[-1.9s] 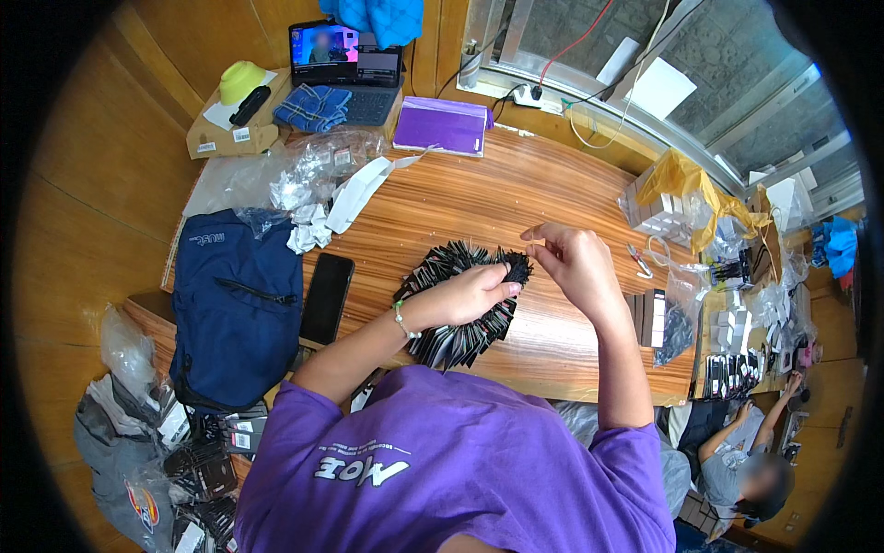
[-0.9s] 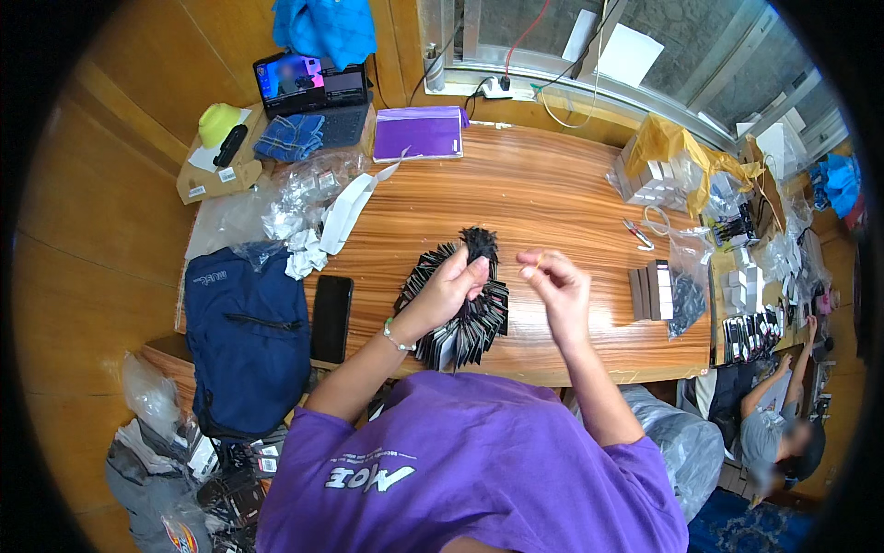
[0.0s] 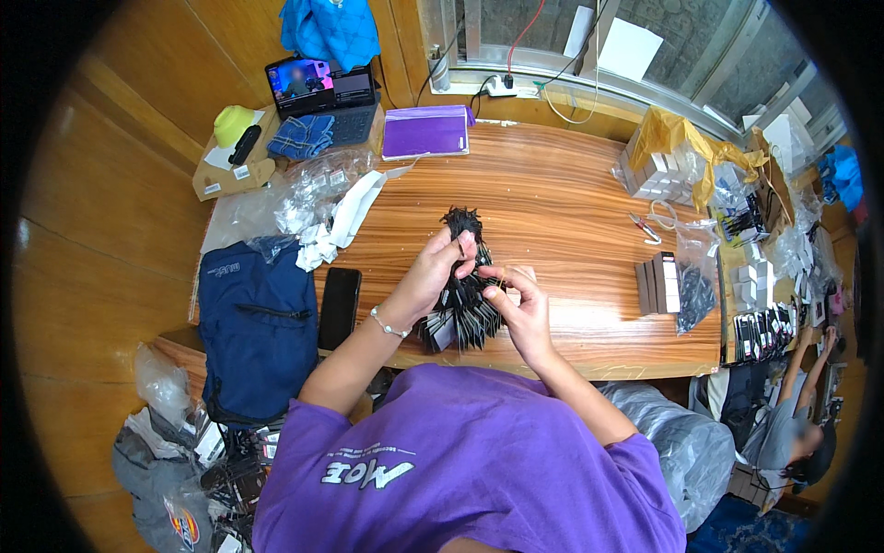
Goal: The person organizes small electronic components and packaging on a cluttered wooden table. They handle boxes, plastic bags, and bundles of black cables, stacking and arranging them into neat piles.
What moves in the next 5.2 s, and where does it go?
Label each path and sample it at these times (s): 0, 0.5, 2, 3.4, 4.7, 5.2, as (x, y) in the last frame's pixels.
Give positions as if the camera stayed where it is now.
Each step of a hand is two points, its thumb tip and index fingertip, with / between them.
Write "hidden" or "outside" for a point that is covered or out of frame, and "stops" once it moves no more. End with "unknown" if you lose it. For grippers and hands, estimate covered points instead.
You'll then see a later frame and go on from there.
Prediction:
bundle of black tags with strings: (460, 293) (472, 288) (465, 304) (457, 312) stops
thin yellow rubber band: (490, 276) (496, 275) (476, 243) hidden (457, 259) hidden
left hand: (470, 232)/(470, 247) (489, 262)/(483, 259) (487, 231)/(488, 238) (471, 279)/(482, 267) (450, 250)/(448, 251) (482, 285)/(487, 277)
right hand: (483, 294)/(485, 273) (487, 291)/(493, 267) (472, 259)/(466, 267) (472, 278)/(460, 280) (477, 283)/(470, 287) (475, 282)/(468, 286)

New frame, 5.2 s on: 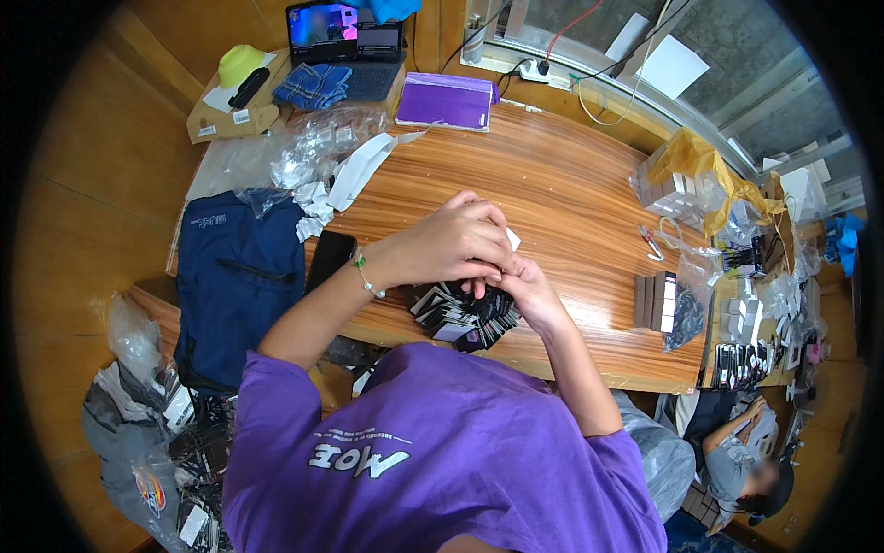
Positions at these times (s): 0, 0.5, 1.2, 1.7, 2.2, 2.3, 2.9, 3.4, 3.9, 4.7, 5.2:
bundle of black tags with strings: (466, 304) (468, 304) (476, 290) stops
thin yellow rubber band: hidden hidden (480, 282) (479, 295) (488, 294) (488, 292) (485, 295) (488, 280) (491, 276) (491, 268) (494, 267)
left hand: (498, 280)/(504, 272) (490, 279)/(482, 275) (456, 291)/(424, 284) (466, 313)/(434, 302) (471, 315)/(437, 302) (473, 307)/(440, 296) (468, 304)/(440, 294) (469, 298)/(443, 289) (475, 277)/(459, 275) (471, 280)/(452, 283) (472, 284)/(456, 285)
right hand: (487, 273)/(479, 277) (483, 281)/(471, 283) (501, 269)/(490, 259) (511, 275)/(498, 262) (517, 275)/(509, 242) (516, 278)/(505, 246) (522, 279)/(508, 253) (519, 288)/(512, 279) (523, 285)/(505, 265) (517, 270)/(516, 272) (537, 274)/(531, 263)

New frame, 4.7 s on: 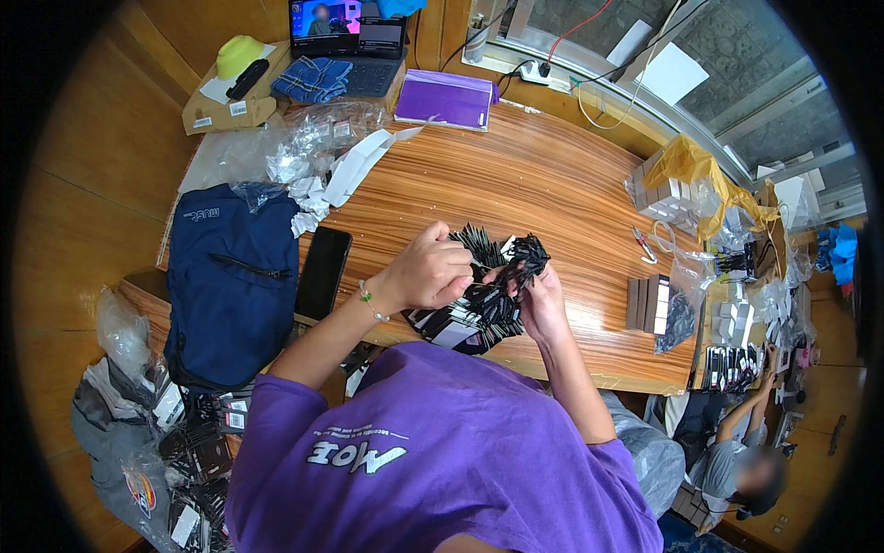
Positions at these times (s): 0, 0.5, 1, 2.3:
left hand: (470, 280)/(450, 282) (471, 283)/(455, 284) (451, 229)/(457, 262) (482, 239)/(500, 221)
right hand: (516, 270)/(515, 273) (535, 275)/(529, 264) (535, 287)/(523, 265) (536, 277)/(545, 261)

